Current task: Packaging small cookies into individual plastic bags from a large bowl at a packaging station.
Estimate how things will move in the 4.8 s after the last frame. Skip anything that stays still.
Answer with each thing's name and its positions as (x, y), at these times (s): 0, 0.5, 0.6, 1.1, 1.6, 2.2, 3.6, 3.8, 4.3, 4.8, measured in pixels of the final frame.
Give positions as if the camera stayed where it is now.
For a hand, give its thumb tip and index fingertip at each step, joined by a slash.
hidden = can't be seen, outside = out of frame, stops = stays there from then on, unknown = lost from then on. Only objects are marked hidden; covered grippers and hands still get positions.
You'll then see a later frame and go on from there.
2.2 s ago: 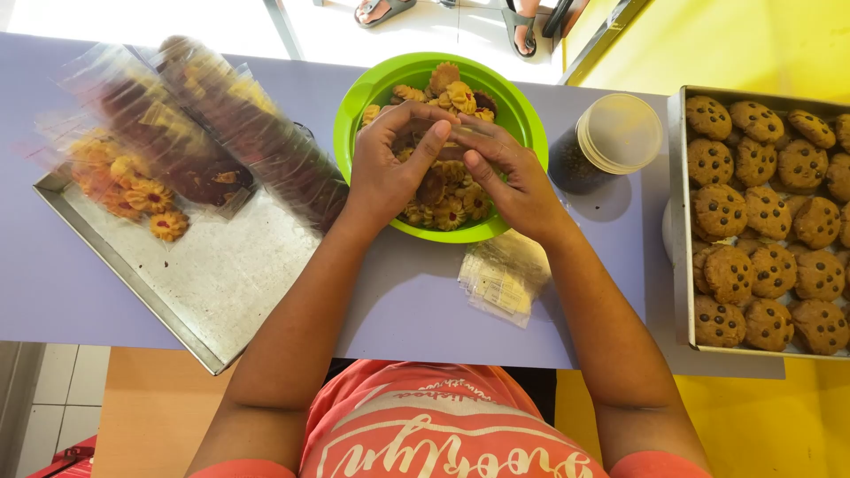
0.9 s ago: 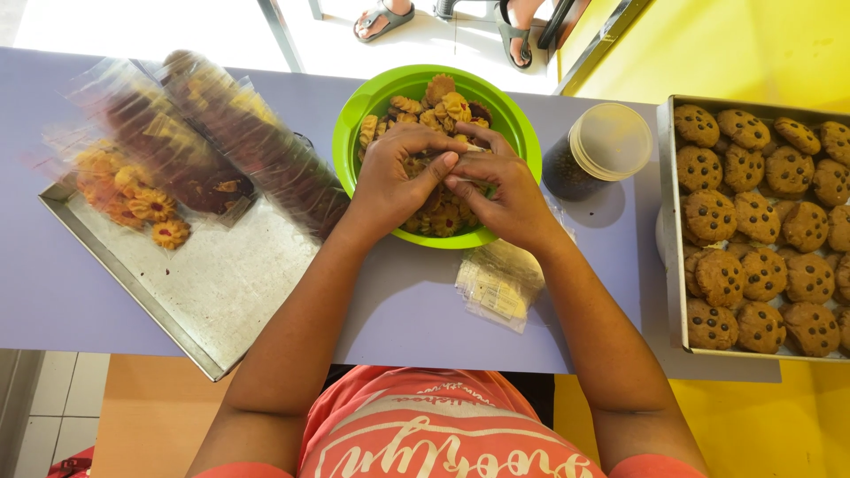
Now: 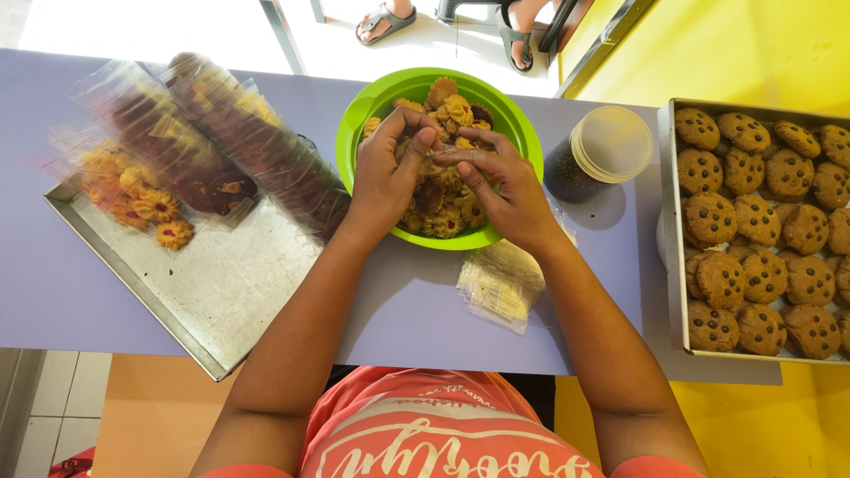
small clear plastic bag: (441, 146) (450, 142) (452, 143) (446, 139) (435, 126) (417, 111) (438, 116) (438, 117) (440, 116) (445, 115)
green plastic bowl of cookies: (440, 158) (440, 158) (440, 158) (440, 158) (440, 158) (451, 164) (456, 170) stops
left hand: (427, 124)/(437, 132) (441, 134)/(451, 128) (443, 134)/(449, 130) (433, 129)/(433, 138) (406, 113)/(405, 123) (370, 109)/(383, 111) (415, 121)/(418, 126) (413, 119)/(418, 123) (414, 119)/(419, 123) (418, 120)/(425, 123)
right hand: (460, 160)/(438, 155) (470, 156)/(446, 144) (470, 156)/(444, 145) (463, 158)/(451, 150) (472, 155)/(513, 98) (460, 177)/(469, 140) (494, 127)/(484, 112) (490, 142)/(473, 125) (501, 134)/(483, 122) (500, 138)/(499, 130)

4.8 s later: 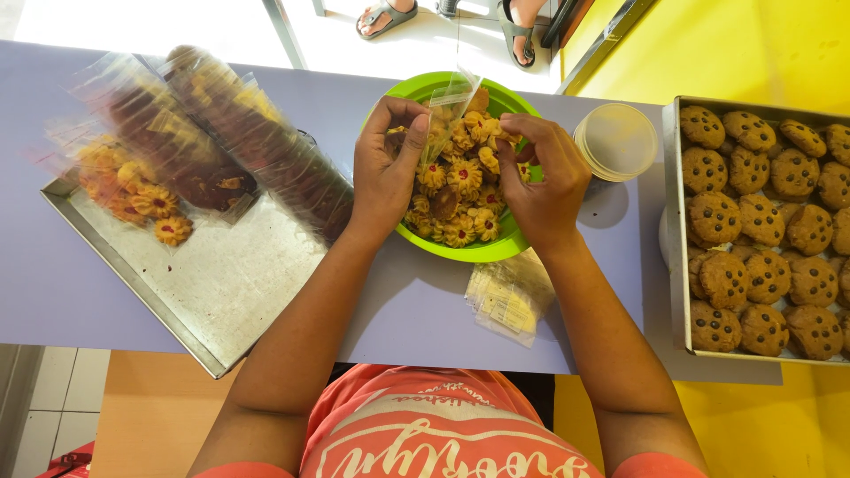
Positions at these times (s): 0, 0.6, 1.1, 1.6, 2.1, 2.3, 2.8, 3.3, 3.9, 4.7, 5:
small clear plastic bag: (448, 112) (448, 110) (448, 111) (484, 131) (487, 145) (485, 147) (480, 148) (481, 148) (483, 152) (476, 159) (476, 147)
flower-shaped jam cookie: hidden (502, 138) (516, 121) (545, 108) (531, 119) (513, 134) (509, 135) (509, 136) (509, 143) (492, 142) (502, 133)
left hand: (420, 117)/(427, 119) (421, 115)/(427, 119) (422, 117)/(429, 121) (454, 134)/(455, 135) (452, 136)/(457, 137) (451, 132)/(456, 132) (457, 146)/(464, 145) (454, 143)/(461, 144) (460, 146)/(463, 149) (474, 153)/(465, 127) (455, 137)/(430, 88)
right hand: (503, 135)/(502, 127) (489, 143)/(484, 136) (523, 129)/(538, 120) (565, 117)/(601, 114) (521, 135)/(544, 135) (511, 140)/(532, 149) (507, 139)/(545, 117) (515, 140)/(546, 111) (518, 142)/(549, 119) (503, 140)/(532, 123) (514, 132)/(546, 124)

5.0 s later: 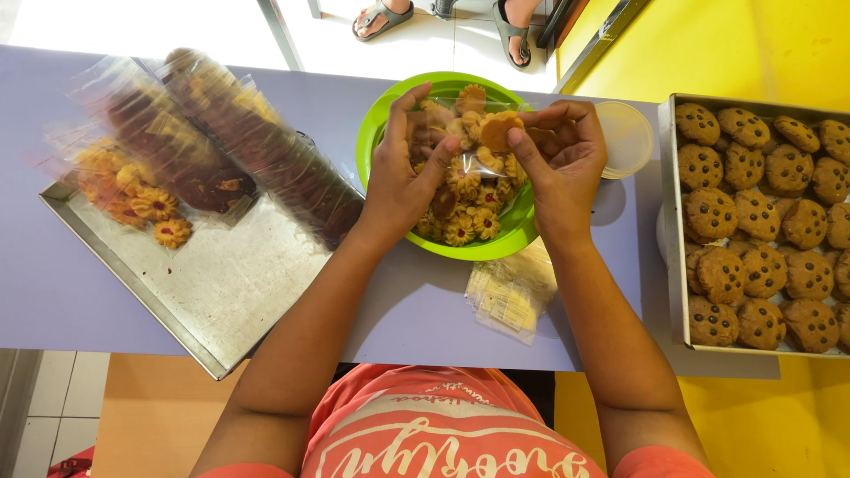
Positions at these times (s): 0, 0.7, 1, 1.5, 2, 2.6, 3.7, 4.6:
small clear plastic bag: (475, 146) (483, 143) (476, 137) (471, 130) (464, 131) (460, 130) (442, 107) (411, 105)
flower-shaped jam cookie: (501, 131) (473, 145) (464, 139) (453, 134) (453, 136) (446, 139) (418, 133) (402, 125)
left hand: (455, 137)/(429, 88) (473, 160)/(445, 96) (457, 144)/(435, 102) (460, 143)/(439, 105) (462, 149)/(444, 107) (459, 145)/(439, 94) (442, 129)/(425, 97) (414, 114)/(399, 97)
right hand: (512, 130)/(544, 123) (479, 147)/(515, 137) (489, 140)/(503, 132) (496, 147)/(482, 130) (472, 154)/(477, 132) (477, 147)/(474, 126) (495, 141)/(513, 101) (478, 202)/(452, 163)

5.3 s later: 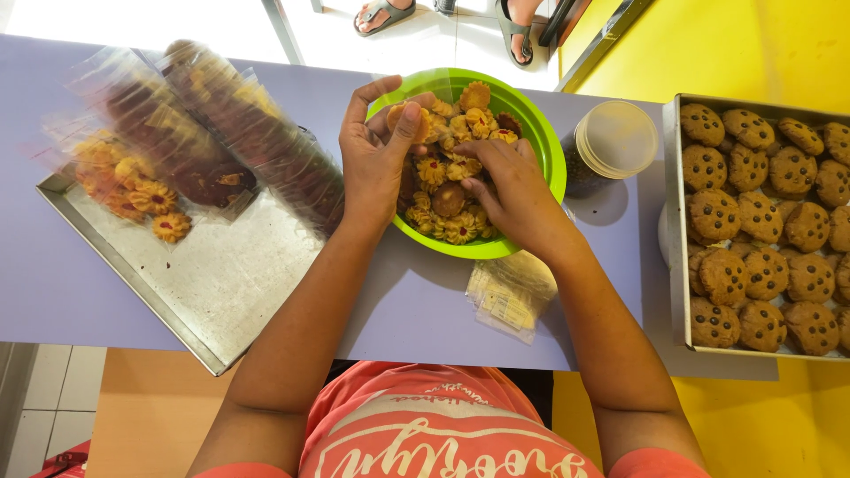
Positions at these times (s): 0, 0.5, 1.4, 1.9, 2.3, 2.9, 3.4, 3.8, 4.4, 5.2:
small clear plastic bag: (417, 102) (433, 102) (475, 121) (475, 140) (481, 132) (474, 135) (472, 139) (464, 144) (460, 149) (469, 164)
flower-shaped jam cookie: (409, 123) (428, 133) (452, 147) (454, 156) (452, 152) (454, 166) (451, 169) (443, 172) (438, 176) (431, 180)
flower-shaped jam cookie: hidden hidden (528, 122) (495, 138) (487, 130) (482, 137) (482, 143) (472, 150) (462, 153) (462, 175)
left hand: (416, 107)/(401, 89) (441, 124)/(425, 91) (474, 155)/(467, 119) (471, 166)/(474, 128) (472, 159)/(476, 128) (463, 148)/(467, 124) (466, 149)/(471, 125) (453, 135)/(465, 127) (449, 129)/(453, 137) (453, 136)/(454, 142)
right hand: (464, 180)/(457, 155) (471, 158)/(471, 147) (546, 131)/(548, 107) (506, 137)/(506, 124) (505, 138)/(501, 116) (499, 136)/(503, 111) (500, 132)/(500, 118) (485, 139)/(487, 119) (478, 148)/(478, 130) (480, 161)/(481, 115)

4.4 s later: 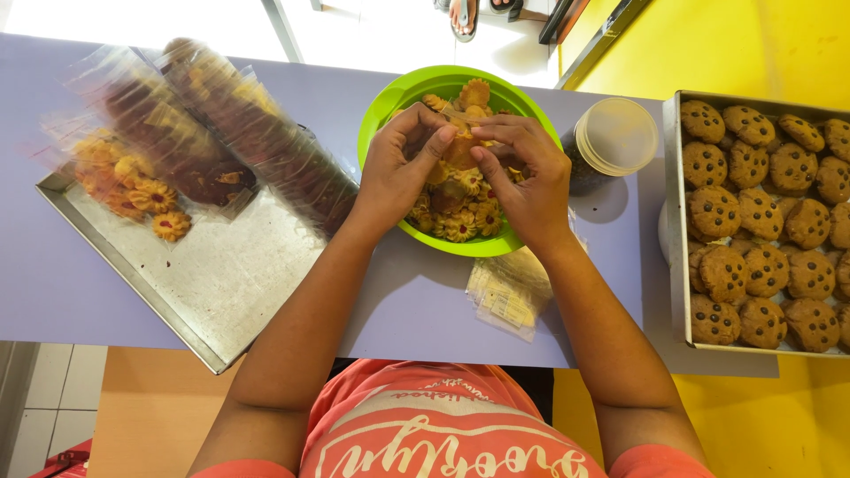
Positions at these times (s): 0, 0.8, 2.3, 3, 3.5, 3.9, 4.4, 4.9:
small clear plastic bag: (460, 146) (469, 162) (445, 195) (461, 190) (460, 154) (470, 150) (470, 154) (467, 144)
flower-shaped jam cookie: (437, 173) (431, 177) hidden hidden hidden (476, 171) (476, 181) (474, 172)
flower-shaped jam cookie: (461, 150) (461, 172) (435, 201) (454, 198) (458, 149) (468, 144) (467, 152) (463, 138)
left hand: (448, 126)/(452, 134) (452, 134)/(453, 140) (460, 154)/(473, 125) (496, 225)/(482, 111) (468, 172)/(473, 118) (483, 170)/(471, 144) (483, 172)/(476, 144) (474, 160)/(459, 120)
right hand: (477, 145)/(477, 127) (479, 158)/(480, 112) (458, 178)/(461, 179) (477, 165)/(477, 173) (499, 149)/(499, 153) (499, 144)/(500, 149) (493, 145)/(505, 140) (480, 147)/(492, 133)

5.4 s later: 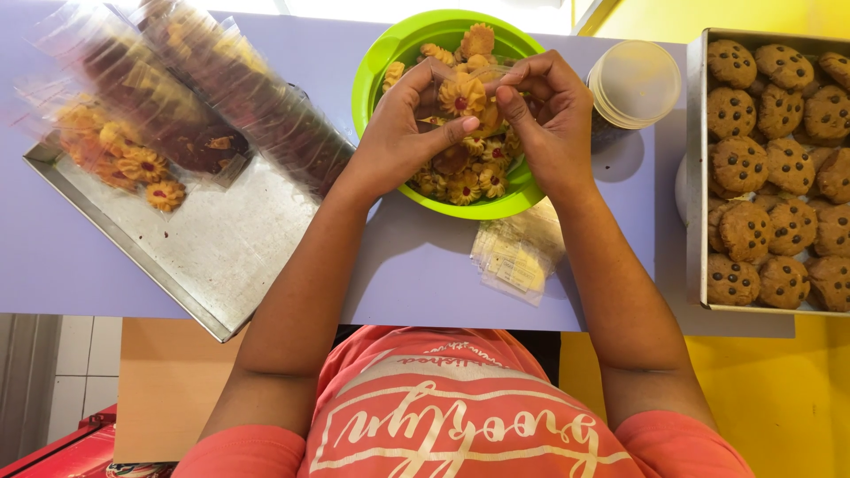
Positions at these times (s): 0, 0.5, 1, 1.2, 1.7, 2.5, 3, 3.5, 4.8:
small clear plastic bag: (467, 100) (467, 109) (464, 113) (463, 113) (464, 98) (141, 149) (172, 209) (148, 187) (170, 195)
flower-shaped jam cookie: (483, 119) hidden hidden hidden (478, 133) (191, 154) (196, 211) (174, 194) (192, 198)
flower-shaped jam cookie: (461, 97) (460, 107) (457, 116) (457, 115) (453, 102) (108, 148) (152, 204) (126, 182) (149, 194)
left hand: (480, 120)/(461, 98) (485, 130)/(456, 104) (482, 138)/(471, 88) (483, 138)/(470, 88) (484, 120)/(461, 49) (176, 159)/(76, 127) (180, 205)/(139, 181) (152, 180)/(72, 162) (110, 194)/(13, 175)
right hand: (495, 89)/(511, 85) (486, 96)/(500, 94) (482, 98)/(499, 96) (482, 100)/(499, 98) (476, 102)/(489, 101) (512, 81)/(510, 73) (498, 86)/(502, 76) stops

